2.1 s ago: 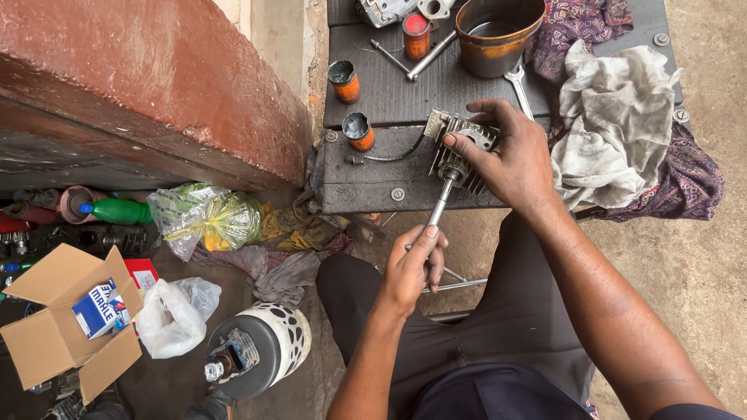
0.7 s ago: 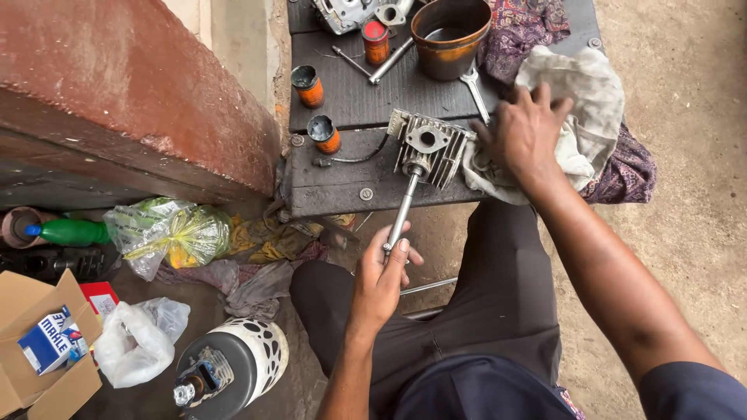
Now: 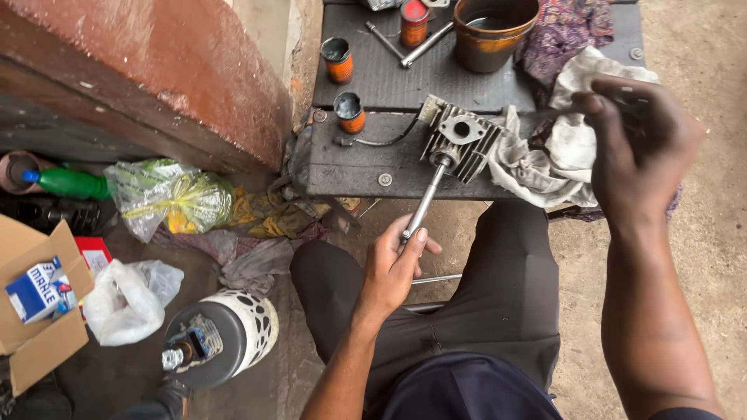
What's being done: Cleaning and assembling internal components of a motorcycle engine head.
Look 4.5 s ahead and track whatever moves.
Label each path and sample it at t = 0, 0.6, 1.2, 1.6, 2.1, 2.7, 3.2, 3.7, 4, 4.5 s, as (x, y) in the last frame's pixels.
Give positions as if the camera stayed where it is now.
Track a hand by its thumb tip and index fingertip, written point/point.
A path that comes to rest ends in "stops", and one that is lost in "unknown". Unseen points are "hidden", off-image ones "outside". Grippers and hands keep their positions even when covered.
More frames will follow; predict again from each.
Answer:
steel T-handle tool with sliding bar: (426, 198) (423, 200) (422, 204) (435, 195) (443, 190) (426, 195) (421, 210) (421, 213) (423, 219) (423, 223)
silver open-end spanner: (553, 113) (474, 145) (473, 158) (472, 152) (467, 197) (503, 137) (531, 89) stops
left hand: (423, 231)/(427, 216) (417, 228)/(431, 214) (430, 217)/(427, 210) (428, 226)/(417, 219) (427, 229)/(426, 207) (429, 216)/(441, 211) (424, 234)/(424, 222) (409, 231)/(424, 232) (412, 236)/(426, 240) (428, 244)/(421, 235)
right hand: (590, 98)/(588, 88) (461, 155)/(481, 128) (447, 164)/(454, 160) (451, 163)/(459, 158) (449, 192)/(456, 173) (539, 110)/(515, 102) (429, 174)/(467, 108) (427, 184)/(466, 116) (431, 191)/(469, 124) (435, 182)/(470, 120)

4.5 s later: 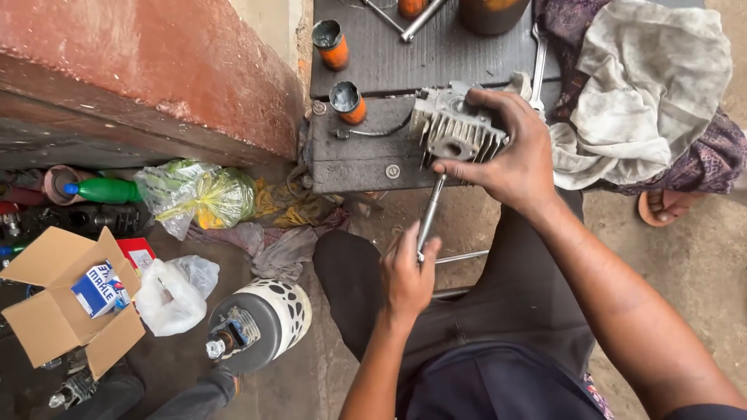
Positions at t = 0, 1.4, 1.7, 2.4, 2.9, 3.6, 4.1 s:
steel T-handle tool with sliding bar: (430, 212) (425, 202) (426, 197) (421, 196) (425, 206) stops
left hand: (435, 236)/(429, 224) (444, 285)/(445, 261) (428, 273)/(425, 261) (400, 257)/(393, 223) (447, 297)/(439, 281) (404, 263)/(383, 230) (440, 297)/(430, 241)
right hand: (436, 171)/(473, 96) (444, 144)/(481, 101) (445, 133)/(485, 90) (430, 138)/(484, 92) stops

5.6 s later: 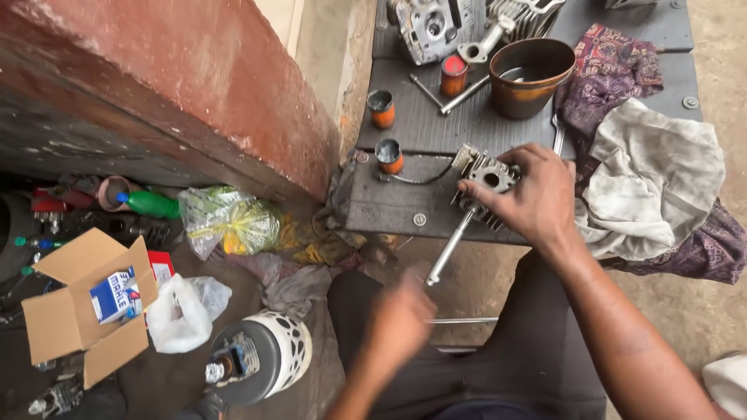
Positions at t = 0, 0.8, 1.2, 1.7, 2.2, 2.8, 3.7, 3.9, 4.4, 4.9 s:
left hand: (425, 294)/(422, 265) (469, 341)/(473, 300) (444, 306)/(440, 282) (445, 321)/(447, 298) (452, 323)/(458, 306) (483, 348)/(476, 298) (429, 301)/(424, 286) (414, 301)/(401, 304) (452, 325)/(454, 298) (421, 299)/(428, 275)
right hand: (464, 191)/(505, 164) (460, 195)/(500, 170) (453, 196)/(511, 176) (459, 190)/(513, 183) (457, 192)/(512, 188) (454, 191)/(508, 184) (456, 188)/(510, 181) (456, 192)/(511, 183) (455, 184)/(510, 178) (453, 191)/(506, 185)

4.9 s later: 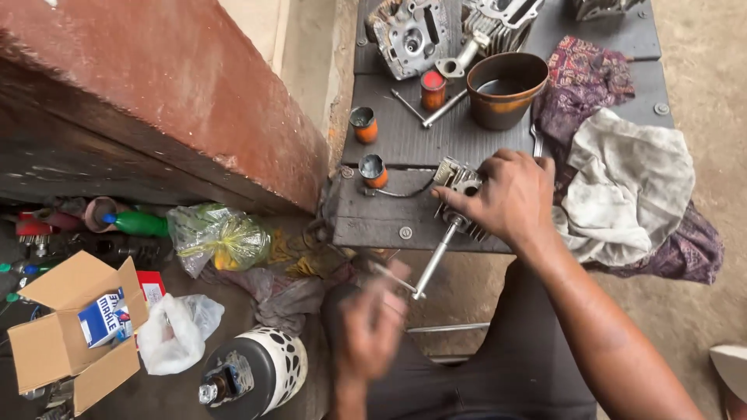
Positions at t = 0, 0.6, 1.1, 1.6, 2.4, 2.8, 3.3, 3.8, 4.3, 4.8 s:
left hand: (409, 311)/(415, 287) (450, 344)/(453, 331) (405, 298)/(405, 277) (414, 326)/(416, 315) (454, 339)/(455, 305) (436, 320)/(438, 293) (422, 316)/(431, 294) (441, 322)/(443, 295) (403, 167)/(383, 104) (446, 338)/(450, 315)

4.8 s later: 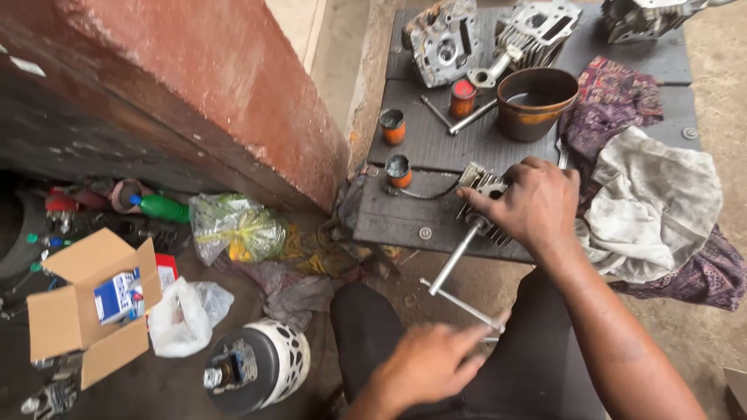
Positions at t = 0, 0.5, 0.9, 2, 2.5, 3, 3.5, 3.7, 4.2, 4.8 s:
steel T-handle tool with sliding bar: (455, 257) (453, 252) (453, 252) (450, 253) (441, 263) (445, 254) (449, 255) (450, 256) (449, 260) (454, 253)
left hand: (459, 343)/(464, 321) (406, 231)/(402, 214) (432, 83)/(414, 9) (456, 321)/(469, 278) (436, 287)/(427, 261) (416, 295)/(420, 268) (445, 328)/(456, 295) (424, 293)/(430, 268) (431, 328)/(437, 310) (230, 310)/(241, 295)
right hand: (461, 198)/(514, 193) (462, 192)/(514, 189) (459, 190)/(510, 189) (459, 194)/(510, 190) (444, 205)/(498, 194) (452, 192)/(502, 185) (457, 194)/(507, 191) (457, 195)/(509, 193) (456, 197)/(510, 196) (462, 193)/(515, 189)

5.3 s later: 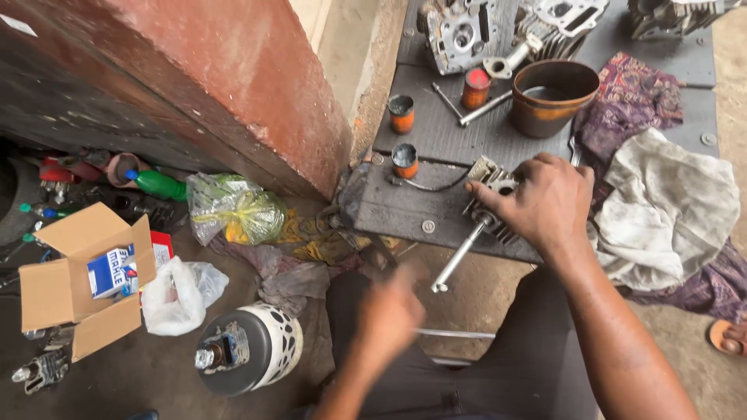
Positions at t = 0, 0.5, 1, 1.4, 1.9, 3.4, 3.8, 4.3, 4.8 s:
left hand: (425, 306)/(431, 289) (464, 330)/(469, 306) (420, 298)/(426, 275) (438, 304)/(439, 275) (441, 314)/(446, 301) (432, 305)/(437, 281) (436, 320)/(444, 299) (436, 300)/(438, 281) (435, 314)/(440, 288)

